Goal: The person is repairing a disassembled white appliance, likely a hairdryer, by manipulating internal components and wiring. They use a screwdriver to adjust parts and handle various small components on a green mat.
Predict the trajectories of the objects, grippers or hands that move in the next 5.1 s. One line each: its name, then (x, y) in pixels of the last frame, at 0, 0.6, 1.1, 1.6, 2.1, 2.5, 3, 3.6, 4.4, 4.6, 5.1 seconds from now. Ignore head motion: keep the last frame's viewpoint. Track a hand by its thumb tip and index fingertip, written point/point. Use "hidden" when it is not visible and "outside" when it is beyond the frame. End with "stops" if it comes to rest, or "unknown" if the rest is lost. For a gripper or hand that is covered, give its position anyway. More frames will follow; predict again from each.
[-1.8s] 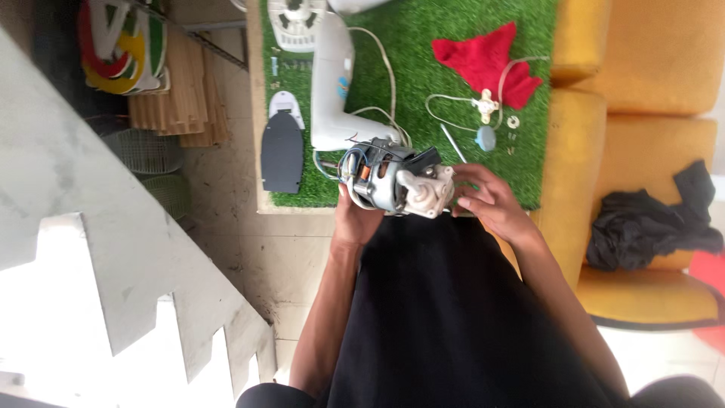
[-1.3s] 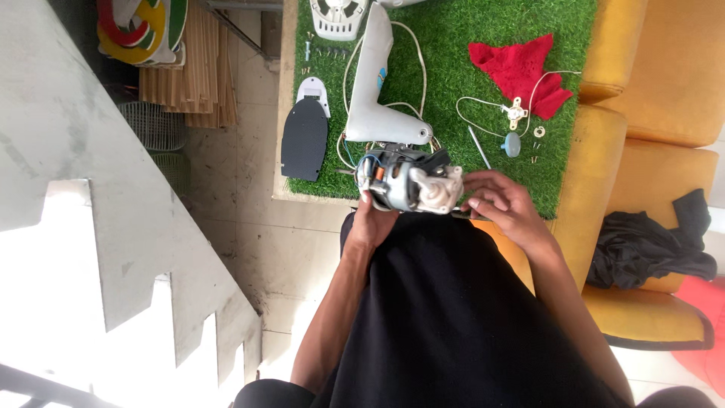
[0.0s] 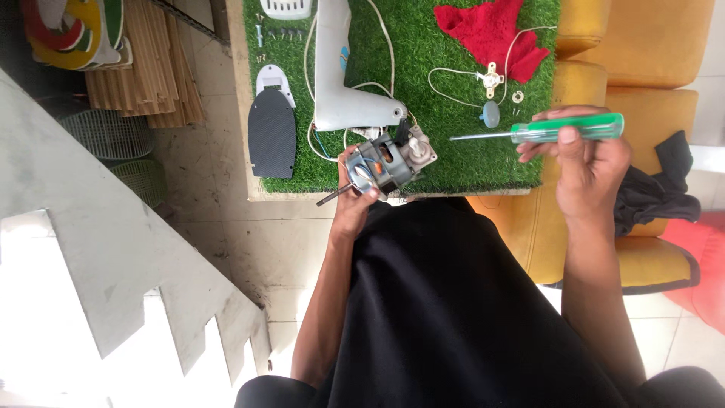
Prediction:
metal fan motor with gearbox: (387, 162) (356, 147) (355, 146) (362, 146) (382, 137) (408, 154) (400, 173) (409, 187) (418, 181) (415, 180) (427, 185)
green-handled screwdriver: (538, 131) (514, 154) (514, 181) (490, 190) (488, 163) (480, 163) (465, 172) (459, 180) (554, 159) (514, 176) (505, 181)
left hand: (376, 192)/(358, 148) (314, 174)/(346, 141) (313, 172)/(353, 138) (307, 171)/(371, 126) (359, 178)/(350, 125) (420, 195)/(377, 136) (410, 218)/(370, 154) (415, 160)/(409, 133) (426, 137)/(432, 128) (418, 131)/(426, 126) (430, 140)/(433, 128)
right hand: (569, 130)/(557, 122) (530, 140)/(522, 137) (516, 160)/(513, 161) (470, 194)/(465, 185) (461, 171)/(457, 147) (450, 159)/(442, 127) (446, 161)/(432, 157) (438, 177)/(427, 166) (568, 140)/(550, 143) (520, 159)/(506, 160) (504, 161)/(495, 164)

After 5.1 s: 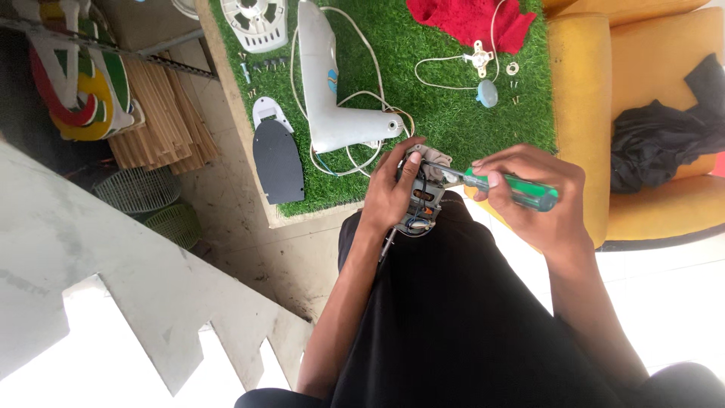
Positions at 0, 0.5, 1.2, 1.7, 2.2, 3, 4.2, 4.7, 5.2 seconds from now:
metal fan motor with gearbox: (424, 195) (422, 195) (421, 201) (414, 201) (412, 203) (410, 201) (406, 202) (400, 216) (411, 199)
green-handled screwdriver: (493, 185) (476, 183) (473, 181) (441, 174) (409, 196) (418, 196) (426, 193) (425, 199) (445, 169)
left hand: (416, 152)/(420, 136) (410, 152)/(416, 136) (408, 160)/(418, 145) (397, 159)/(411, 158) stops
right hand: (484, 168)/(477, 170) (463, 190)/(473, 173) (467, 188)/(489, 173) (440, 185)/(446, 166) (407, 216)/(388, 189) (424, 213)/(412, 193) (397, 188)/(409, 168) (394, 207)/(407, 185) (423, 181)/(431, 159)

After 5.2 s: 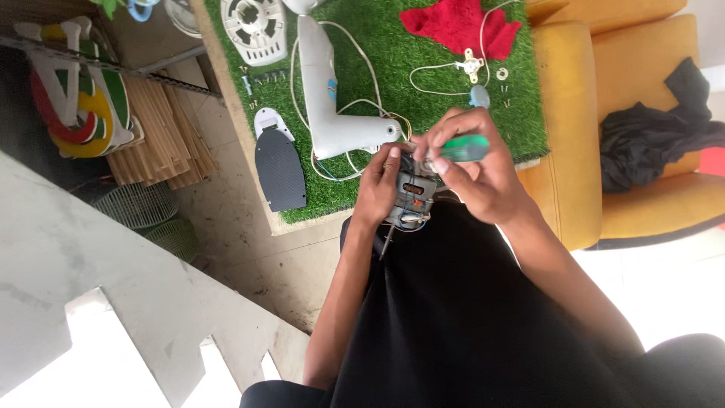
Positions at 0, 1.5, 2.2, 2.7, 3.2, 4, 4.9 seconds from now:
metal fan motor with gearbox: (415, 193) (411, 187) (404, 183) (406, 182) stops
green-handled screwdriver: (455, 150) (473, 115) (534, 112) (530, 100) (532, 101) (555, 119) (535, 101)
small metal screw: hidden (433, 116) (501, 112) (514, 100) (515, 99) hidden (517, 98)
left hand: (396, 151)/(412, 152) (392, 147)/(407, 150) (381, 142)/(398, 149) stops
right hand: (433, 162)/(442, 140) (441, 118)/(434, 113) (506, 113)/(506, 103) (522, 104)/(517, 93) (523, 104)/(518, 92) (542, 120)/(541, 110) (517, 104)/(520, 91)

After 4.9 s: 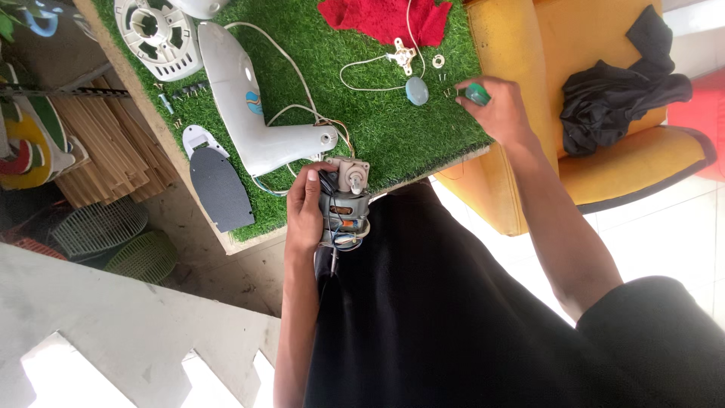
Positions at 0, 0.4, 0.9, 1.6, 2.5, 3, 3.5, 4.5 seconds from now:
green-handled screwdriver: (476, 95) (468, 93) (468, 91) (467, 92) (465, 96) (460, 101) stops
right hand: (459, 101)/(460, 87) (454, 99)/(452, 85) (451, 98)/(451, 83) (452, 99)/(452, 85) (451, 101)/(449, 87) (449, 107)/(442, 90) stops

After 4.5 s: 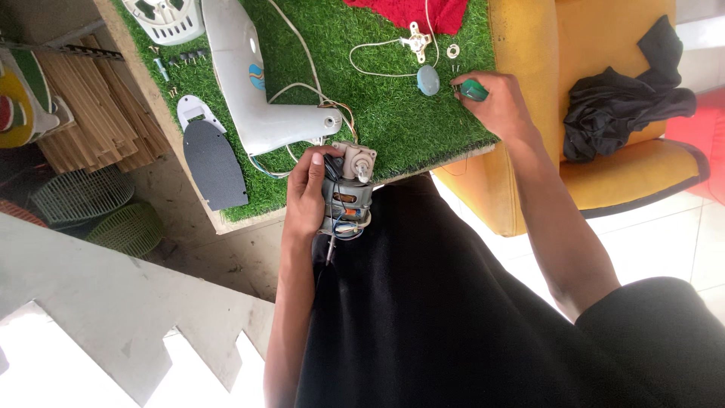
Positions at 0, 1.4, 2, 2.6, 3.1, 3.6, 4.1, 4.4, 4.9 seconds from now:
metal fan motor with gearbox: (348, 194) (348, 193) (348, 192) (350, 193) (351, 194) (353, 197) (365, 205) stops
green-handled screwdriver: (472, 91) (478, 86) (506, 96) (514, 131) (503, 125) (484, 128) (477, 131) (475, 139) (488, 131)
small metal screw: (458, 88) (462, 84) (465, 85) (467, 141) (458, 127) (467, 127) (455, 130) (452, 144) (467, 129)
right hand: (458, 96)/(453, 80) (462, 93)/(462, 76) (468, 95)/(470, 76) (463, 147)/(482, 131) (456, 130)/(466, 122) (466, 132)/(474, 121) (453, 135)/(459, 128) (452, 143)/(457, 140) (468, 131)/(471, 129)

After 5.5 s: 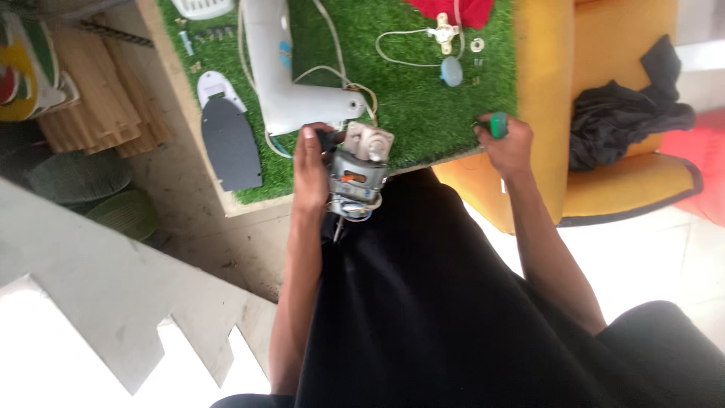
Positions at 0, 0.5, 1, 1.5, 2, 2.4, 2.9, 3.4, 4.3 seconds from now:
metal fan motor with gearbox: (358, 173) (356, 175) (357, 174) (364, 174) (373, 189) (374, 189) stops
green-handled screwdriver: (498, 129) (516, 129) (515, 127) (486, 131) (399, 140) (406, 143) (410, 143) (414, 144) (500, 108)
small metal screw: (477, 122) (494, 120) (494, 121) (449, 123) hidden hidden hidden hidden (460, 86)
left hand: (305, 131)/(331, 134) (304, 131)/(330, 132) (305, 130)/(332, 133) (315, 133)/(338, 133) (339, 137)/(353, 143) (341, 136)/(352, 141) (346, 137)/(355, 141) (345, 136)/(355, 137) (359, 146)/(363, 139)
right hand: (478, 129)/(482, 121) (492, 125)/(498, 120) (493, 125)/(499, 121) (456, 132)/(457, 125) (384, 158)/(391, 147) (390, 159)/(410, 152) (392, 161)/(413, 162) (391, 160)/(394, 150) (470, 90)/(472, 88)

